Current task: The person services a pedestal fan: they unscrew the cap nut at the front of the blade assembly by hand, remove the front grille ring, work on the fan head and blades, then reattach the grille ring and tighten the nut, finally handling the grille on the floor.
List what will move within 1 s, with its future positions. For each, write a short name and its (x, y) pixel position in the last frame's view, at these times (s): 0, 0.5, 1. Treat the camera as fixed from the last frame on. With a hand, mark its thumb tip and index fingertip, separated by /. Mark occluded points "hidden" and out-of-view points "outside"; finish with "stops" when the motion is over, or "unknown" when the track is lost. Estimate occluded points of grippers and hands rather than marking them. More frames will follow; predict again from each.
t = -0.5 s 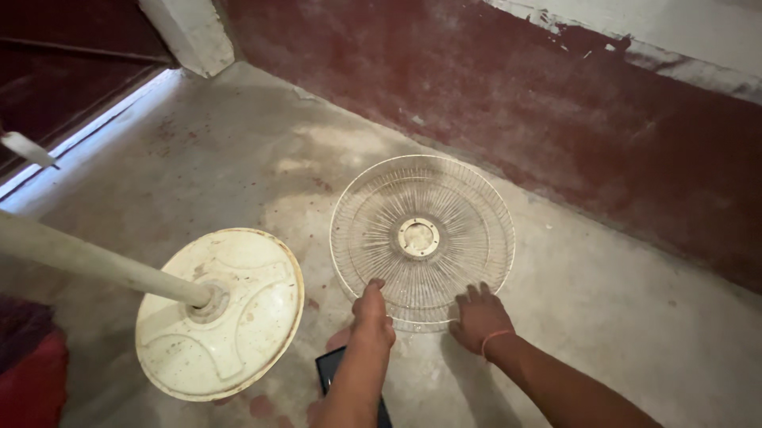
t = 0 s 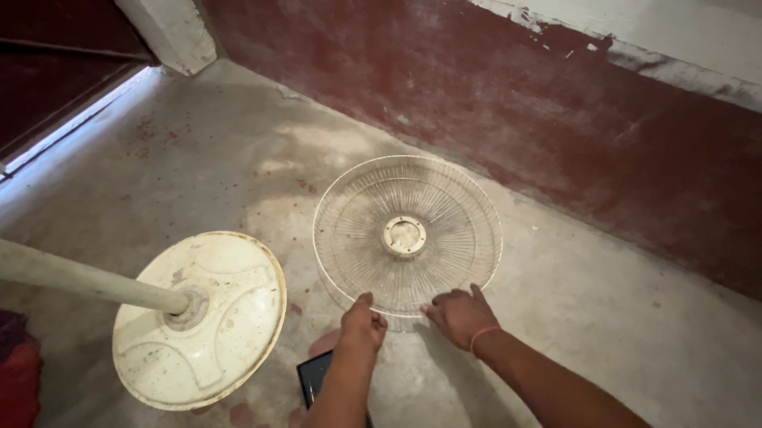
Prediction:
white wire fan grille: (406, 237) (405, 238) (416, 307)
left hand: (371, 285)/(372, 292) (325, 288)/(330, 272) (299, 307)/(317, 294)
right hand: (427, 311)/(436, 309) (417, 245)/(435, 200) (437, 224)/(421, 177)

